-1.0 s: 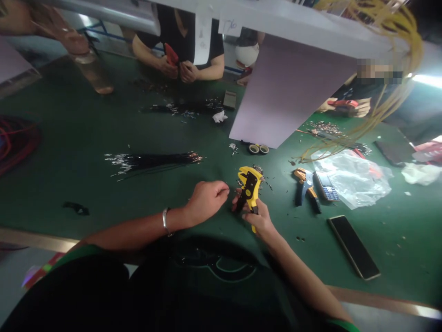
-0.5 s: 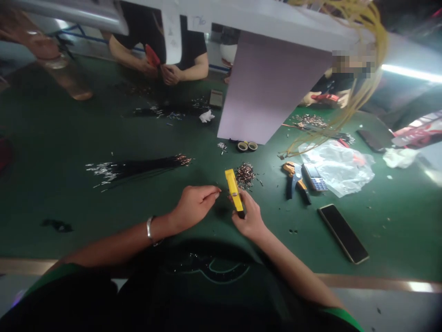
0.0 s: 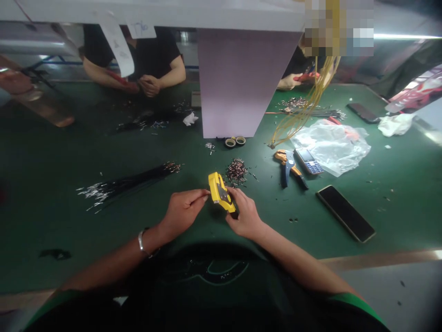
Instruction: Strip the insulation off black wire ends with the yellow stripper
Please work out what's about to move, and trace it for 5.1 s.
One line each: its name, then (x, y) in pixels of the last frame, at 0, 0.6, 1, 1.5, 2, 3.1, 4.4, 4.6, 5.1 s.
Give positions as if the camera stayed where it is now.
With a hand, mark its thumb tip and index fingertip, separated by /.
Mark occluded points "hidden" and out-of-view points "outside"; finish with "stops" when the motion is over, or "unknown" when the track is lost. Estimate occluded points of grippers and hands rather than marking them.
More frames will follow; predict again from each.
yellow and black wire stripper: (222, 195) (221, 196) (222, 195) (222, 195) (223, 195) (238, 186) (230, 200) stops
thin black wire: (209, 194) (209, 196) (210, 197) (211, 197) (210, 197) (205, 189) stops
left hand: (207, 196)/(214, 196) (208, 198)/(213, 204) (208, 198)/(213, 205) (208, 198)/(214, 203) (209, 198)/(214, 203) (202, 190)/(206, 191) (198, 187)/(202, 190) stops
right hand: (229, 213)/(223, 190) (228, 213)/(224, 193) (228, 212)/(225, 197) (229, 211)/(226, 199) (229, 211)/(226, 199) (233, 208)/(230, 198) (237, 235)/(221, 216) stops

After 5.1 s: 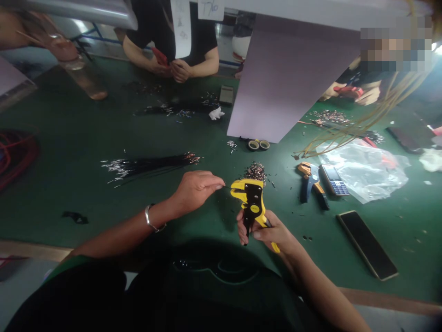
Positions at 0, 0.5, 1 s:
right hand: (254, 238)/(240, 219) (254, 239)/(243, 222) (250, 237)/(245, 227)

